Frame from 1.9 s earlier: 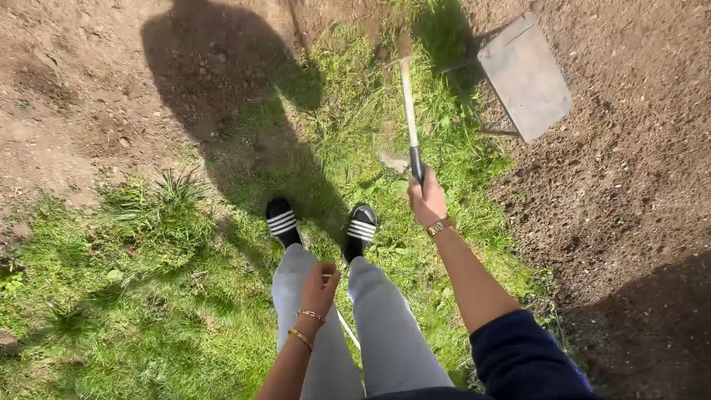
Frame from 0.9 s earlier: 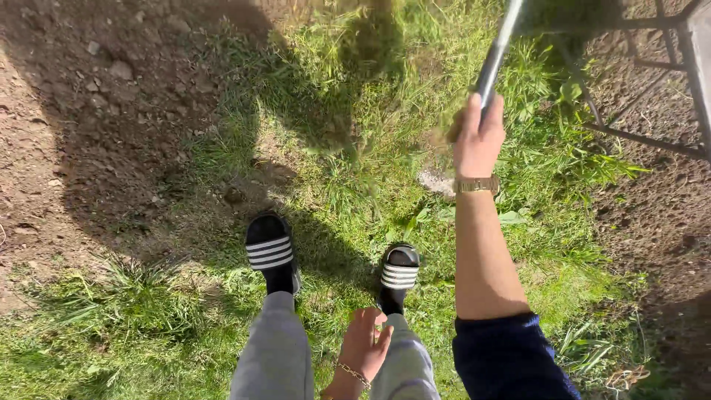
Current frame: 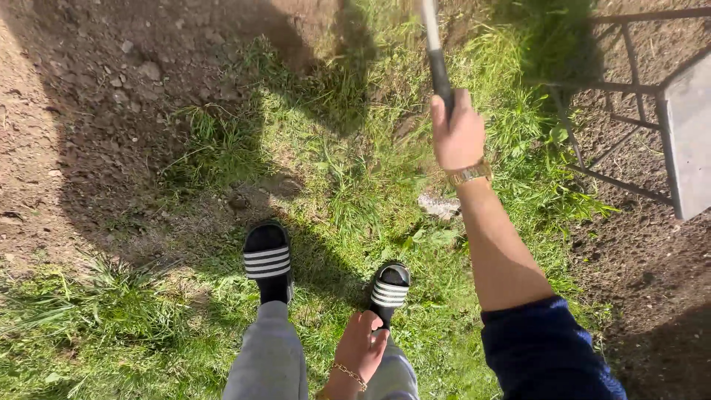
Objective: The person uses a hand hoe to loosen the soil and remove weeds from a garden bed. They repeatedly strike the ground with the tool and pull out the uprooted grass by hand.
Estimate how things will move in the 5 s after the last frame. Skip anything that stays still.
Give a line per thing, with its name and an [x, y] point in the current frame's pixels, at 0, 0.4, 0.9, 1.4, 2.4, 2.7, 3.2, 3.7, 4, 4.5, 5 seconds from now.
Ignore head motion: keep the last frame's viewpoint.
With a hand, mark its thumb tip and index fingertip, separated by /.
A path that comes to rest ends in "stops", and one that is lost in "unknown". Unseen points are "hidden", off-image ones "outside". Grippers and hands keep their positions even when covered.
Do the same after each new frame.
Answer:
hand hoe with black grip: [435, 50] [427, 56] [425, 16] [460, 52] [439, 73] [502, 84] [508, 141] [388, 221] [276, 208] [249, 244] [224, 241]
left hand: [385, 333]/[379, 326] [383, 324]/[376, 320] [381, 315]/[373, 310] [377, 310]/[370, 303] [374, 306]/[367, 299] [368, 302]/[364, 296] [366, 289]/[359, 280] [369, 271]/[361, 267] [296, 241]/[279, 230] [241, 268]/[233, 263] [231, 243]/[217, 233]
right hand: [434, 95]/[443, 101] [449, 103]/[453, 107] [417, 67]/[427, 58] [441, 110]/[453, 108] [425, 122]/[435, 120] [479, 125]/[484, 124] [492, 193]/[502, 195] [384, 264]/[393, 266] [359, 233]/[371, 212] [310, 201]/[318, 187] [370, 195]/[352, 172]

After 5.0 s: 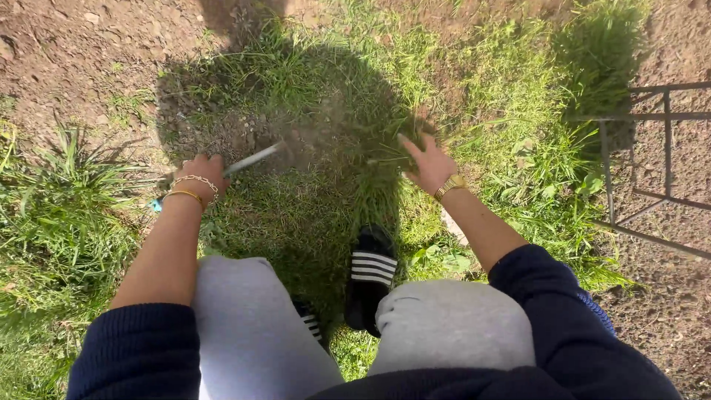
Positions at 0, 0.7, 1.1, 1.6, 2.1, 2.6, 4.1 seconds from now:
bunch of long grass with roots: [489, 100] [489, 100] [493, 85] [368, 48] [377, 71] outside hidden
left hand: [231, 181]/[219, 166] [308, 217]/[301, 199] [299, 213]/[292, 195] [317, 212]/[308, 198] [303, 214]/[294, 199] [351, 225]/[353, 216] [323, 233]/[327, 228]
right hand: [406, 173]/[399, 138] [451, 98]/[470, 104] [488, 103]/[501, 111] [386, 85]/[424, 58] [447, 70]/[441, 90] [99, 291]/[2, 222] [204, 109]/[190, 80]

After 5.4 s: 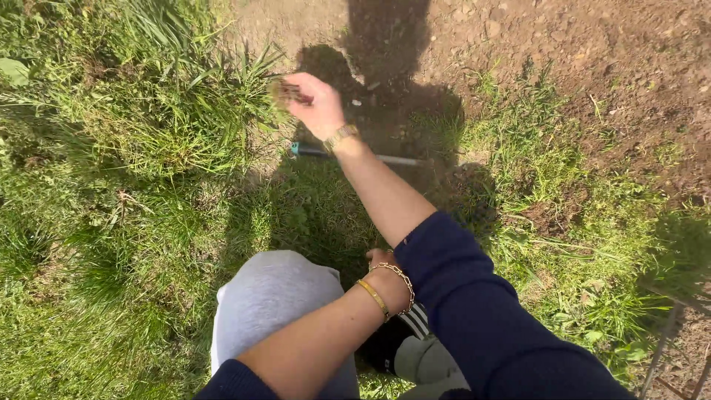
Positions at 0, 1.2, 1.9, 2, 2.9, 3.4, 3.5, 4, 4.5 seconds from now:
hand hoe with black grip: [372, 158] [372, 158] [389, 172] [416, 159] [529, 145] [621, 125] [701, 89] [513, 149] [510, 150]
left hand: [410, 290]/[402, 264] [412, 264]/[408, 262] [367, 204]/[357, 172] [382, 189]/[365, 177] [432, 214]/[424, 197] [426, 194]/[418, 177] [439, 199]/[432, 179] [415, 191]/[406, 177] [405, 179]/[394, 166]
right hand: [287, 105]/[284, 78] [467, 94]/[461, 103] [403, 173]/[402, 170] [425, 153]/[415, 145] [506, 157]/[512, 170] [594, 148]/[592, 161] [687, 88]/[675, 94] [492, 172]/[504, 180] [490, 170]/[496, 182]

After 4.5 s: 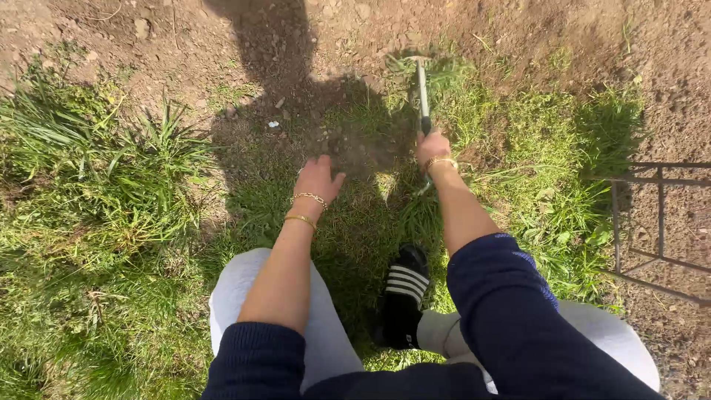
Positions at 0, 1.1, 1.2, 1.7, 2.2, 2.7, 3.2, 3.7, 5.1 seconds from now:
hand hoe with black grip: [424, 111] [484, 69] [538, 29] [430, 159] [502, 74] [439, 109] [443, 123] [462, 130] [465, 126]
leafy green weed clump: [435, 78] [435, 78] [435, 78] [427, 113] [414, 106] [414, 106] [432, 107] [416, 157] hidden
left hand: [342, 176]/[329, 168] [287, 179]/[283, 188] [288, 189]/[281, 196] [298, 180]/[290, 182] [290, 181]/[286, 190] [297, 188]/[293, 195] [299, 185]/[296, 193] [299, 190]/[291, 193] [289, 184]/[286, 195]
right hand: [414, 136]/[425, 144] [471, 112]/[482, 110] [520, 48]/[523, 53] [416, 190]/[428, 199] [478, 96]/[484, 97] [425, 149]/[436, 154] [423, 167]/[429, 181] [443, 168]/[454, 170] [223, 149]/[226, 103]

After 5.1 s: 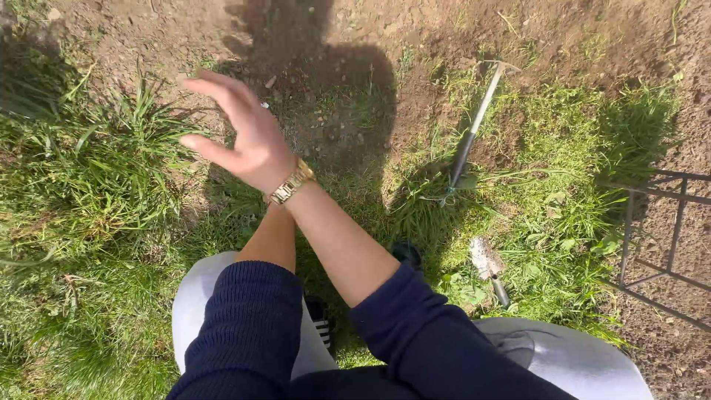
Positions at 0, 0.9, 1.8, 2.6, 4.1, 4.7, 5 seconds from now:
hand hoe with black grip: [475, 127] [459, 10] [411, 67] [332, 89] [346, 151] [321, 151] [309, 154]
left hand: [277, 171]/[274, 182] [315, 162]/[299, 148] [304, 148]/[288, 134] [275, 159]/[259, 148] [220, 145]/[210, 141] [231, 142]/[218, 137] [143, 136]/[121, 125]
right hand: [186, 139]/[187, 83] [441, 46]/[458, 46] [405, 105]/[416, 110] [334, 129]/[352, 130] [350, 179]/[358, 185] [333, 185]/[339, 193] [322, 191]/[325, 191]

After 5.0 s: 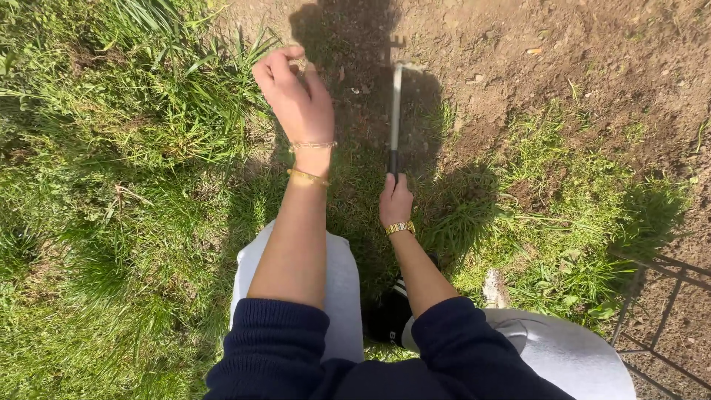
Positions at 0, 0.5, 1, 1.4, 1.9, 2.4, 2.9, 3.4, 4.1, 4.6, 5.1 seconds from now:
hand hoe with black grip: [394, 139] [357, 116] [455, 161] [432, 163] [467, 121] [510, 63] [456, 61] [462, 41] [450, 8] [423, 28] [455, 51]
left hand: [304, 68]/[300, 51] [296, 71]/[287, 52] [306, 66]/[297, 52] [319, 67]/[312, 58] [322, 68]/[314, 56] [337, 73]/[330, 61] [348, 77]/[342, 65] [356, 85]/[349, 72] [366, 89]/[358, 77] [365, 90]/[359, 75] [351, 91]/[343, 77]
right hand: [390, 177]/[388, 178] [359, 154]/[362, 161] [437, 188]/[422, 199] [424, 187]/[414, 198] [454, 152]/[447, 155] [497, 93]/[485, 103] [442, 96]/[452, 106] [447, 78]/[445, 87] [446, 35]/[450, 51] [417, 62]/[426, 73] [441, 88]/[440, 99]

